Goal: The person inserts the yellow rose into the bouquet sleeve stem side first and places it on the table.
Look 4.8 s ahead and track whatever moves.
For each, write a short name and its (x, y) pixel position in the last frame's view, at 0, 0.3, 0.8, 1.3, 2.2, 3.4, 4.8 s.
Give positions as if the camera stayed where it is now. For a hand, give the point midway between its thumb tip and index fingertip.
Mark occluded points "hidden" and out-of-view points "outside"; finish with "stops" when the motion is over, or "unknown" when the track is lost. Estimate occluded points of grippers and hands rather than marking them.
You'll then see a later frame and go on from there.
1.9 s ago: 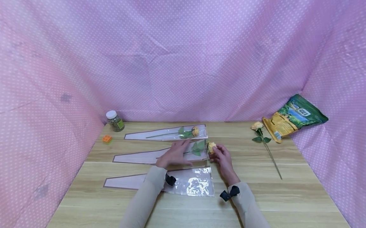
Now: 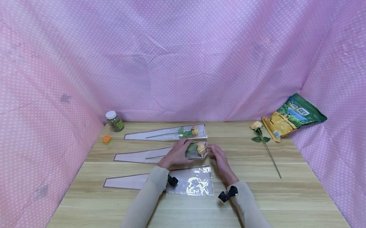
yellow rose: (189, 151) (188, 151) (186, 152) (184, 152) (183, 152) stops
left hand: (193, 152) (194, 152) (195, 151) (194, 151) (193, 150) (186, 153) (181, 182)
right hand: (209, 147) (208, 148) (205, 151) (201, 152) (206, 153) (211, 158) (206, 180)

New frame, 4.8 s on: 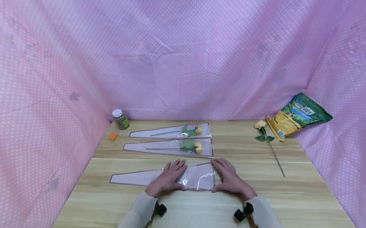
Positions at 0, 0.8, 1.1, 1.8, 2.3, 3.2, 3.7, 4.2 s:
left hand: (185, 179) (186, 180) (188, 182) (195, 176) (196, 176) (195, 179) stops
right hand: (209, 177) (211, 166) (212, 163) (209, 159) (208, 161) stops

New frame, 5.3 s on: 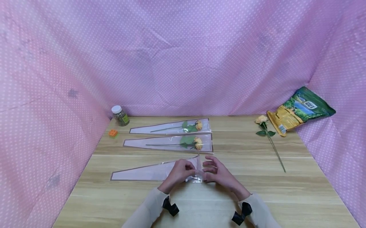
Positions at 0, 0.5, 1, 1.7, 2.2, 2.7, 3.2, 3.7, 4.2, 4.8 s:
clear tapered bouquet sleeve: (164, 172) (164, 172) (166, 160) (165, 168) stops
left hand: (196, 174) (196, 175) (194, 172) (203, 171) (206, 172) stops
right hand: (203, 167) (206, 167) (206, 172) (213, 172) (216, 170) (249, 152) (273, 142) (273, 149) (272, 148) (270, 146)

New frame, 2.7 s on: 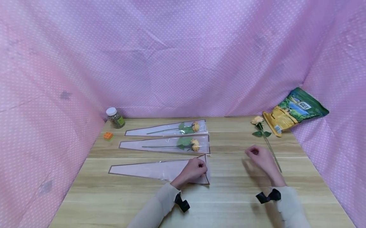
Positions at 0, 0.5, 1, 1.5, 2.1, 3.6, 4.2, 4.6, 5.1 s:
yellow rose: (264, 136) (264, 136) (264, 137) (265, 137) (265, 137) (266, 141) (264, 147) (253, 149) (242, 151)
right hand: (246, 153) (269, 142) (269, 149) (268, 148) (266, 146) (262, 147) (254, 153) (241, 155) (230, 156)

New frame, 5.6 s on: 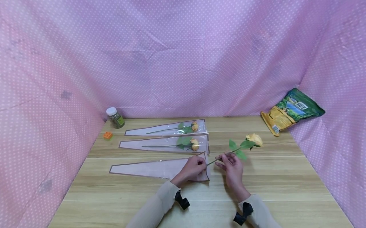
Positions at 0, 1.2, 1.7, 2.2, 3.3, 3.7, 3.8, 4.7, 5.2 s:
yellow rose: (234, 151) (230, 155) (230, 155) (229, 157) (225, 160) (229, 159) (228, 159) (216, 162) (214, 162)
right hand: (223, 156) (222, 157) (235, 156) (239, 154) (231, 156) (236, 156) (235, 157) (223, 161) (219, 162)

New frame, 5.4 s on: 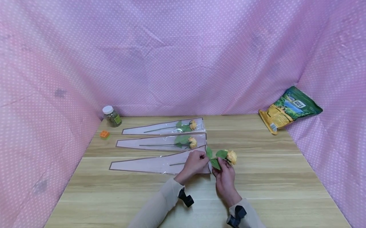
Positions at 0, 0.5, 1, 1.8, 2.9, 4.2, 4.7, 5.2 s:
yellow rose: (212, 160) (212, 159) (211, 159) (209, 160) (200, 160) (197, 160) stops
left hand: (206, 163) (205, 163) (205, 163) (206, 163) (206, 163) (200, 151) (196, 160) (196, 160)
right hand: (219, 158) (227, 157) (232, 157) (229, 157) (218, 158) stops

